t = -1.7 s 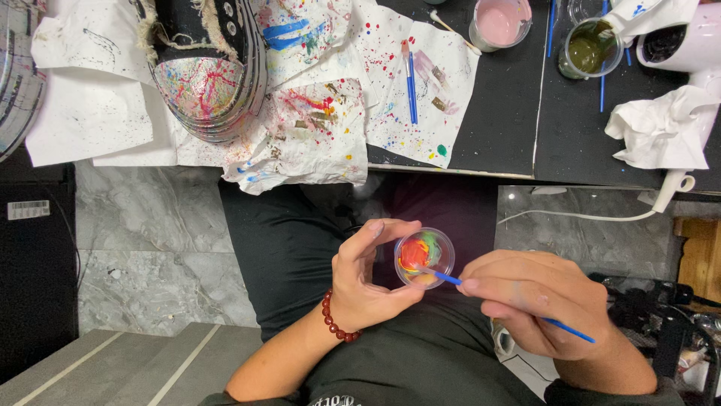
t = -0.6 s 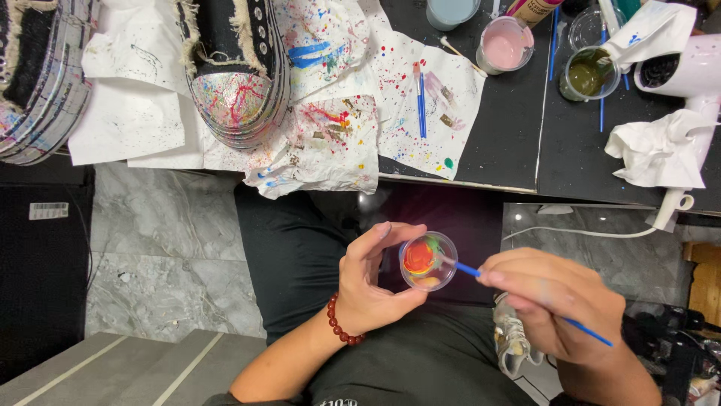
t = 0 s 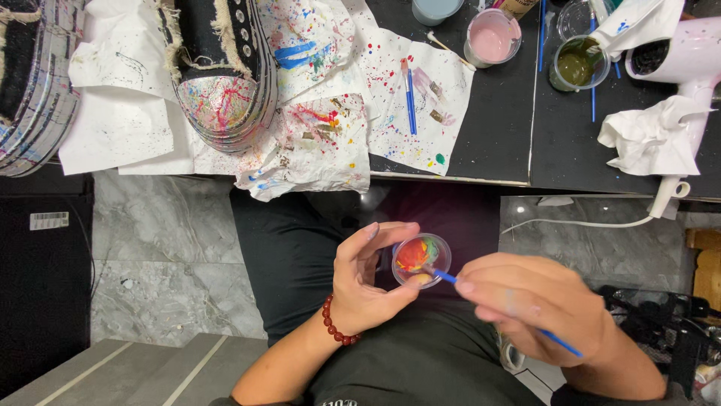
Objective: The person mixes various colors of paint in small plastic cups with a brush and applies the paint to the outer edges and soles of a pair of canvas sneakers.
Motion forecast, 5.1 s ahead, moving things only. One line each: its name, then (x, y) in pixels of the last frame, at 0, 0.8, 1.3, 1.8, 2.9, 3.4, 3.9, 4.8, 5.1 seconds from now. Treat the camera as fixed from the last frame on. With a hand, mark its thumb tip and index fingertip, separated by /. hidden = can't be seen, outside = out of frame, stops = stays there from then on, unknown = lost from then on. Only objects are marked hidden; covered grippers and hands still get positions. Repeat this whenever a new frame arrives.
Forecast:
clear plastic cup of red mixed paint: (421, 261) (419, 258) (421, 257) (416, 255) (413, 253) (411, 250) stops
blue-handled flat paintbrush: (502, 310) (488, 296) (486, 301) (494, 303) (489, 278) (490, 299) (484, 280) (490, 298) (478, 287)
left hand: (424, 281)/(376, 226) (418, 278)/(372, 221) (422, 281)/(375, 219) (421, 270)/(379, 225) (419, 267)/(378, 225) (419, 269)/(373, 221) (419, 261)/(376, 216) (417, 267)/(366, 210) (420, 264)/(378, 211)
right hand: (472, 309)/(471, 283) (462, 298)/(463, 277) (461, 306)/(456, 280) (470, 302)/(470, 280) (468, 274)/(470, 254) (464, 297)/(463, 275) (464, 276)/(464, 256) (465, 297)/(466, 272) (459, 286)/(460, 270)

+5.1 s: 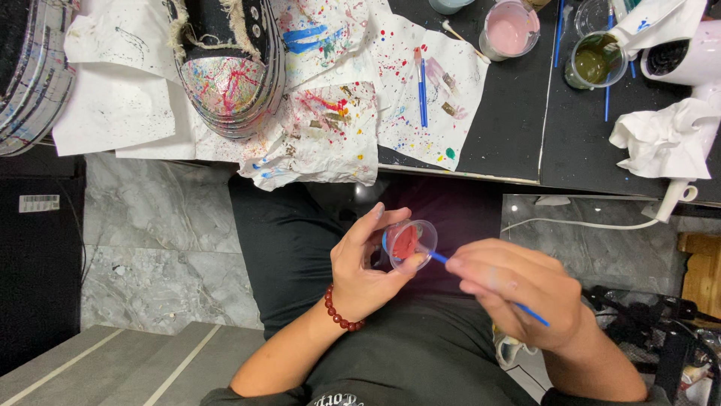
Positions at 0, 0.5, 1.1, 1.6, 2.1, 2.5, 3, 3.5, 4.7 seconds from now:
clear plastic cup of red mixed paint: (410, 244) (406, 245) (396, 250) (398, 253) (401, 258) (402, 260) (404, 263) (404, 254) (399, 254)
blue-handled flat paintbrush: (481, 283) (485, 287) (477, 289) (457, 308) (486, 315) (477, 323) (474, 318) (503, 293) (489, 302)
left hand: (421, 258)/(381, 203) (420, 250)/(399, 220) (420, 252)/(379, 228) (422, 258)/(389, 231) (424, 271)/(393, 234) (422, 268)/(394, 234) (416, 269)/(412, 234) (416, 256)/(408, 226) (419, 269)/(400, 226)
right hand: (461, 282)/(463, 265) (462, 280)/(462, 263) (457, 277)/(457, 262) (442, 313)/(436, 292) (457, 317)/(451, 288) (451, 325)/(439, 306) (447, 331)/(439, 309) (480, 296)/(480, 270) (449, 294)/(459, 279)

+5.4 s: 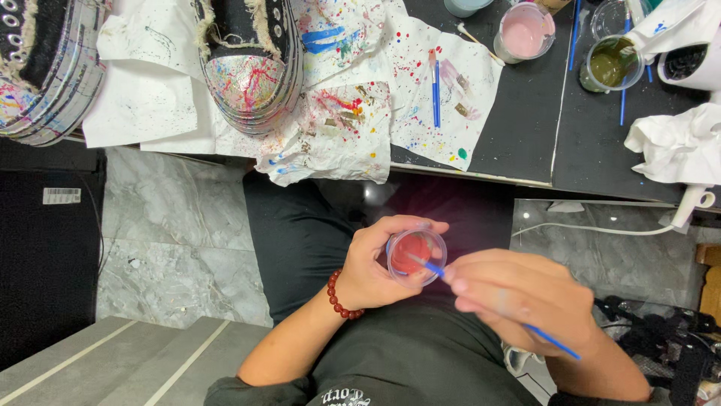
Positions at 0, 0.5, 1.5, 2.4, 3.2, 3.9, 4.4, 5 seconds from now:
left hand: (430, 272)/(425, 224) (426, 270)/(427, 229) (420, 251)/(415, 216) (426, 255)/(419, 217) (424, 259)/(420, 216) (420, 252)/(417, 211) (423, 256)/(419, 213) (431, 263)/(427, 219)
right hand: (460, 303)/(469, 285) (442, 308)/(450, 290) (459, 284)/(464, 269) (459, 277)/(469, 264) (450, 279)/(461, 263) (454, 288)/(455, 279) (452, 274)/(465, 264) (461, 281)/(466, 270)

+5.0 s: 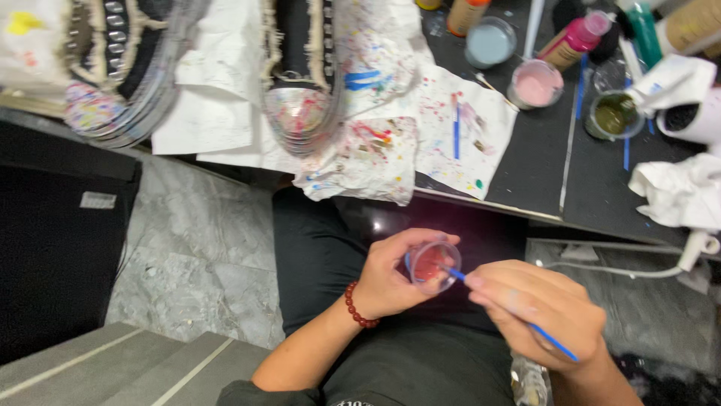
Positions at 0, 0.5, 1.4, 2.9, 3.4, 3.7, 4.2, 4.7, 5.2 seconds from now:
clear plastic cup of red mixed paint: (433, 264) (405, 244) (385, 245) (493, 228) (498, 226) (502, 227) (553, 167) (550, 158) (550, 158)
blue-handled flat paintbrush: (507, 312) (492, 272) (462, 287) (609, 267) (614, 278) (619, 281) (688, 244) (672, 230) (614, 221)
black frayed canvas sneaker with paint-splattered toe: (302, 59) (302, 59) (302, 59) (302, 59) (302, 59) (302, 59) (302, 59) (302, 59) (289, 15)
left hand: (447, 278)/(443, 236) (414, 255)/(414, 216) (401, 255)/(386, 215) (497, 245)/(486, 199) (504, 242)/(490, 196) (508, 241)/(494, 196) (543, 192)/(540, 146) (474, 158)/(465, 118) outside
right hand: (477, 291)/(483, 279) (465, 259)/(468, 248) (428, 275)/(432, 262) (600, 254)/(593, 244) (595, 258)/(596, 249) (594, 260)/(599, 252) (693, 267)/(680, 252) (647, 311)/(674, 238) (611, 298)/(614, 225)

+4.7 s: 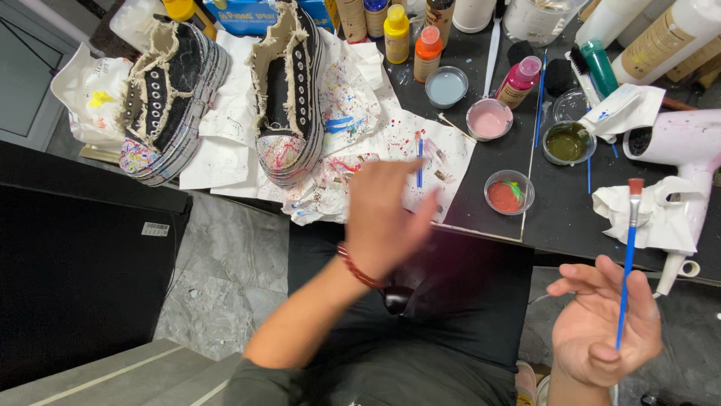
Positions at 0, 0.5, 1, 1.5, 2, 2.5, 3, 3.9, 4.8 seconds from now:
blue-handled flat paintbrush: (627, 262) (576, 253) (518, 237) (473, 223) (419, 228) (357, 208) (357, 192) (349, 198) (360, 199)
black frayed canvas sneaker with paint-splattered toe: (288, 94) (293, 89) (270, 40) (289, 49) (331, 108) stops
left hand: (434, 196)/(420, 163) (296, 51)/(279, 57) (242, 12)/(215, 22) (266, 14)/(229, 18) (338, 113)/(331, 90) (347, 215)/(342, 190) (347, 231)/(344, 220) (338, 245)/(335, 240) (351, 241)/(348, 227)
right hand: (605, 343)/(636, 271) (574, 329)/(580, 257) (501, 268)/(504, 243) (475, 243)/(485, 214) (422, 242)/(418, 222) (359, 212)/(359, 205) (363, 198)/(363, 194) (352, 201)/(349, 196) (364, 205)/(365, 203)

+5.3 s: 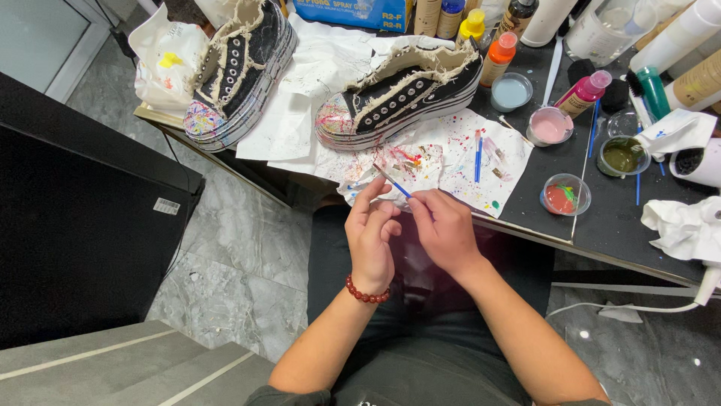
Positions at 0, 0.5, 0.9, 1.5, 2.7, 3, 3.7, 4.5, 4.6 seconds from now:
blue-handled flat paintbrush: (409, 197) (408, 191) (418, 194) (433, 197) (501, 267) (499, 266) (532, 265) (663, 217) (657, 219)
crumpled paint-stained tissue: (391, 176) (391, 176) (391, 176) (391, 176) (415, 169) (420, 167) (427, 160) (442, 162) (440, 165)
left hand: (388, 206)/(383, 178) (384, 211)/(375, 197) (387, 215)/(382, 187) (406, 218)/(403, 202) (441, 188)/(439, 187) (448, 188)/(448, 177) (430, 187)/(431, 180) (431, 210)/(432, 203) (432, 222)/(430, 217)
right hand: (413, 202)/(413, 199) (413, 193)/(412, 191) (422, 199)/(424, 197) (436, 202)/(436, 200) (503, 275)/(495, 269) (502, 276)/(493, 268) (533, 270)/(528, 261) (677, 230)/(682, 223) (670, 231)/(673, 219)

